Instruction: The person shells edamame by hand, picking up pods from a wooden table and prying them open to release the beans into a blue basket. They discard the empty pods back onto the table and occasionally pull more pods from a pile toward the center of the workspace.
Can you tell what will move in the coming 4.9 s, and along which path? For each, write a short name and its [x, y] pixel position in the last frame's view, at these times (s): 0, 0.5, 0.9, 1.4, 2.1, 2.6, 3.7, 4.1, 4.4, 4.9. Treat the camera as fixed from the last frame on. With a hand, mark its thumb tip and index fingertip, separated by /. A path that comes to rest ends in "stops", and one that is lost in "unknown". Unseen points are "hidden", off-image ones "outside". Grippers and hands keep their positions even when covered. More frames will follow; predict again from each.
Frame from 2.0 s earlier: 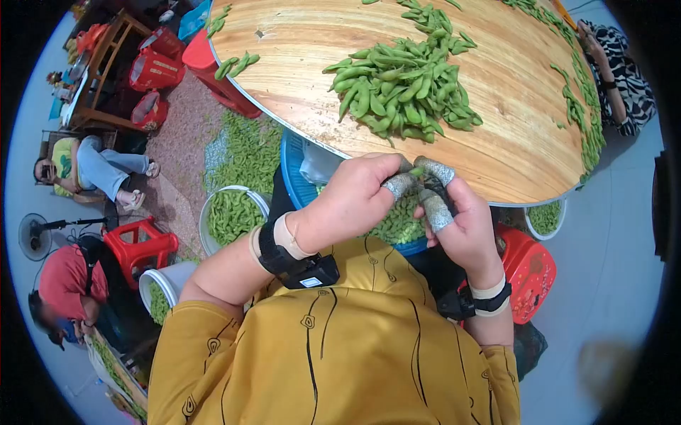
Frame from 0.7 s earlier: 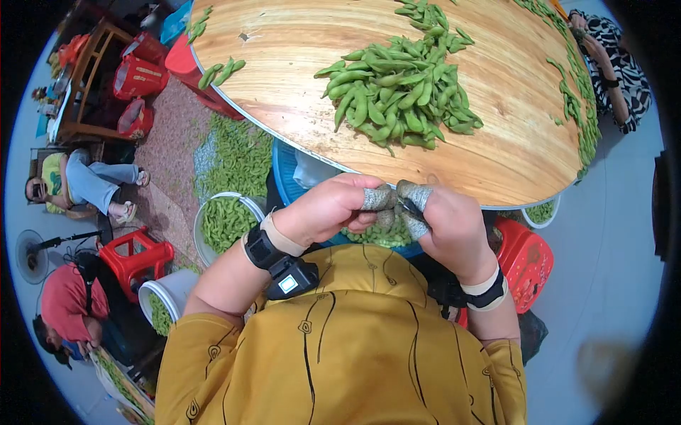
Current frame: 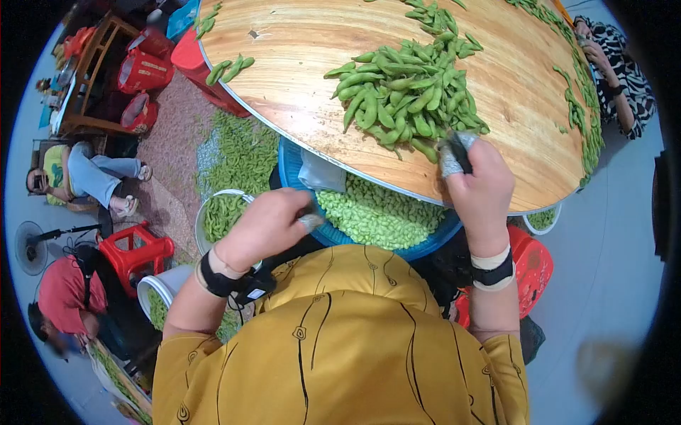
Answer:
green edamame pod: [437, 149] [441, 190] [434, 192] [438, 208] [430, 194] [426, 205] hidden hidden hidden hidden
green edamame pod: hidden [426, 150] [426, 150] [426, 150] [426, 150] [426, 150] [423, 147] [445, 181] [444, 184] [439, 202]
left hand: [315, 222]/[306, 213] [430, 192]/[444, 207] [422, 187]/[431, 186] [422, 204]/[427, 213] [416, 208]/[424, 207] [409, 215]/[418, 213] [277, 222]/[279, 212] [402, 205]/[430, 181] [433, 204]/[444, 203] [424, 213]/[430, 201]
right hand: [448, 155]/[456, 141] [449, 214]/[459, 204] [453, 207]/[460, 188] [444, 219]/[444, 197] [447, 228]/[437, 197] [436, 225]/[424, 197] [436, 173]/[443, 157] [452, 205]/[452, 187] [461, 216]/[450, 188] [457, 219]/[441, 194]

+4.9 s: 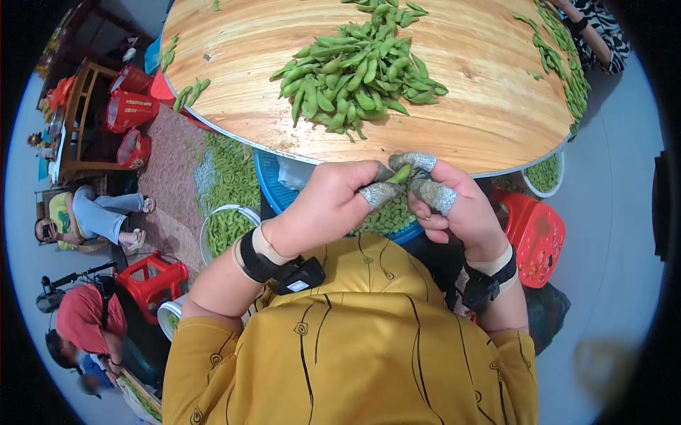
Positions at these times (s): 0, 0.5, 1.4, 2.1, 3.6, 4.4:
green edamame pod: [401, 174] [386, 177] [371, 202] [360, 215] hidden hidden
left hand: [382, 188]/[388, 175] [372, 194]/[366, 179] [350, 215]/[360, 219] [341, 227]/[346, 222] [272, 212]/[276, 212] [266, 226]/[268, 228]
right hand: [418, 187]/[396, 165] [403, 196]/[382, 180] [388, 211]/[395, 194] [372, 221]/[377, 208] [409, 194]/[418, 172] [415, 183]/[418, 162]

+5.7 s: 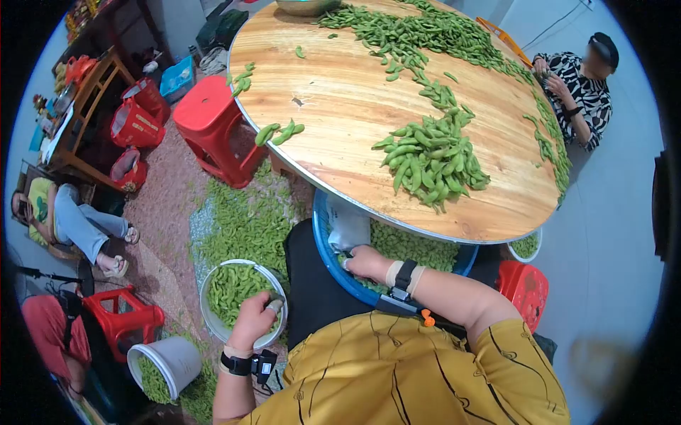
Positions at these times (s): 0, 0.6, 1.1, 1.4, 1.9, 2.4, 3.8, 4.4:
green edamame pod: hidden hidden hidden [457, 171] [455, 197] [455, 222] hidden hidden
left hand: [276, 306]/[277, 304] [358, 258]/[369, 253] [283, 277]/[270, 256] [444, 203]/[451, 176] [450, 212]/[448, 214] [440, 231]/[444, 227] [426, 240]/[429, 225] [465, 214]/[466, 211]
right hand: [347, 265]/[352, 268] [375, 276]/[374, 263] [453, 148]/[460, 139] [471, 177]/[469, 165] [481, 227]/[465, 200] [466, 234]/[451, 216] [470, 195]/[474, 181] [485, 217]/[477, 199]

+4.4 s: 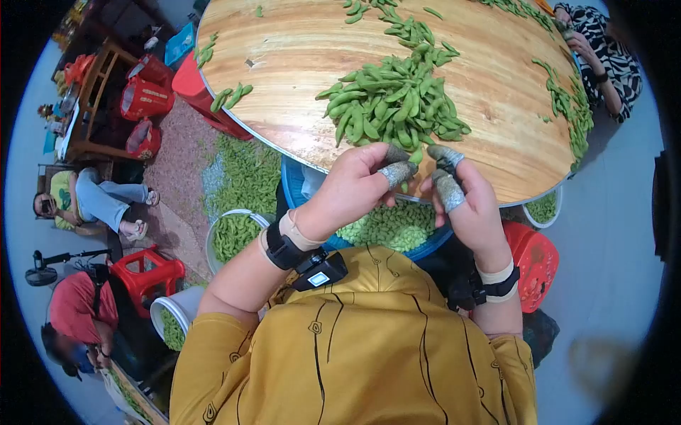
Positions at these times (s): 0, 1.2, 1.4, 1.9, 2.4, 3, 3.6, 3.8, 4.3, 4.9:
green edamame pod: [414, 160] [387, 204] [375, 181] [378, 201] [400, 202] [386, 214] [332, 233] hidden hidden hidden
green edamame pod: hidden hidden hidden hidden [375, 150] [375, 150] [375, 150] [375, 150] [390, 149] [404, 191]
left hand: [407, 172]/[414, 168] [384, 203]/[388, 210] [368, 177]/[382, 175] [370, 213]/[367, 213] [383, 216]/[396, 211] [385, 205]/[403, 203] [347, 214]/[352, 225] [311, 214]/[304, 220] [372, 169]/[385, 151] [401, 206]/[409, 197]
right hand: [439, 177]/[433, 154] [411, 222]/[411, 201] [404, 223]/[408, 214] [403, 224]/[409, 208] [420, 232]/[410, 201] [406, 224]/[395, 198] [407, 246]/[405, 231] [421, 212]/[423, 189] [410, 228]/[414, 207] [427, 219]/[415, 183]

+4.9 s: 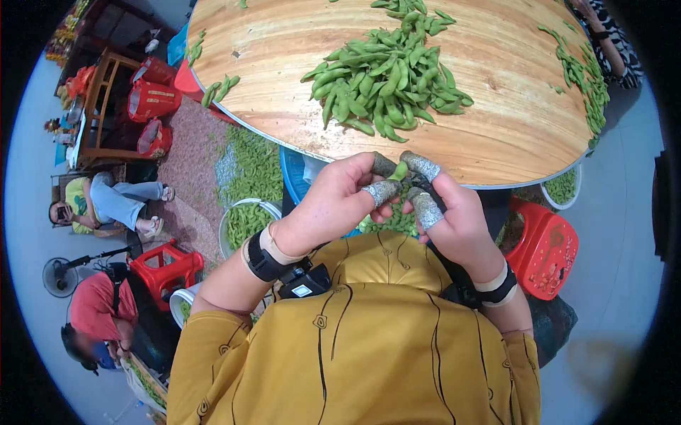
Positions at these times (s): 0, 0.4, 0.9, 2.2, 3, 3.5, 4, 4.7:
green edamame pod: [399, 172] [401, 174] [393, 186] [395, 197] [378, 224] hidden hidden hidden
green edamame pod: [394, 134] [394, 134] [394, 134] [394, 134] [394, 134] [381, 129] [398, 174] [391, 171]
left hand: [392, 189]/[402, 179] [384, 189]/[392, 179] [378, 202]/[379, 184] [379, 209]/[390, 208] [363, 239]/[361, 230] [302, 221]/[292, 210] [384, 182]/[393, 180] [375, 185]/[383, 180]
right hand: [423, 202]/[407, 162] [422, 200]/[401, 164] [411, 197]/[393, 181] [408, 206]/[410, 185] [387, 235]/[394, 222] [393, 145]/[397, 126] [415, 174]/[406, 162] [412, 204]/[391, 166]

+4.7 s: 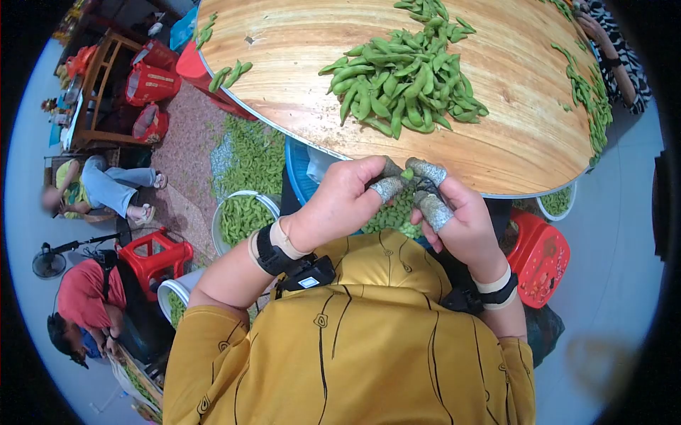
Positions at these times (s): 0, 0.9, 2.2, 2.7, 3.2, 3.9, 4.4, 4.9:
green edamame pod: [408, 174] [405, 191] hidden hidden hidden hidden hidden hidden
green edamame pod: hidden hidden [411, 129] [419, 135] [415, 161] [400, 180] [380, 224] [372, 239]
left hand: [391, 187]/[399, 183] [383, 181]/[405, 187] [381, 152]/[395, 138] [408, 154]/[416, 144] [403, 180]/[406, 175] [386, 205]/[405, 201] [355, 238]/[374, 241] [348, 256]/[362, 262]
right hand: [428, 209]/[410, 170] [411, 205]/[407, 184] [425, 153]/[425, 126] [439, 175]/[426, 134] [434, 184]/[412, 156] [418, 192]/[418, 161] [388, 230]/[399, 211] [395, 237]/[392, 231]

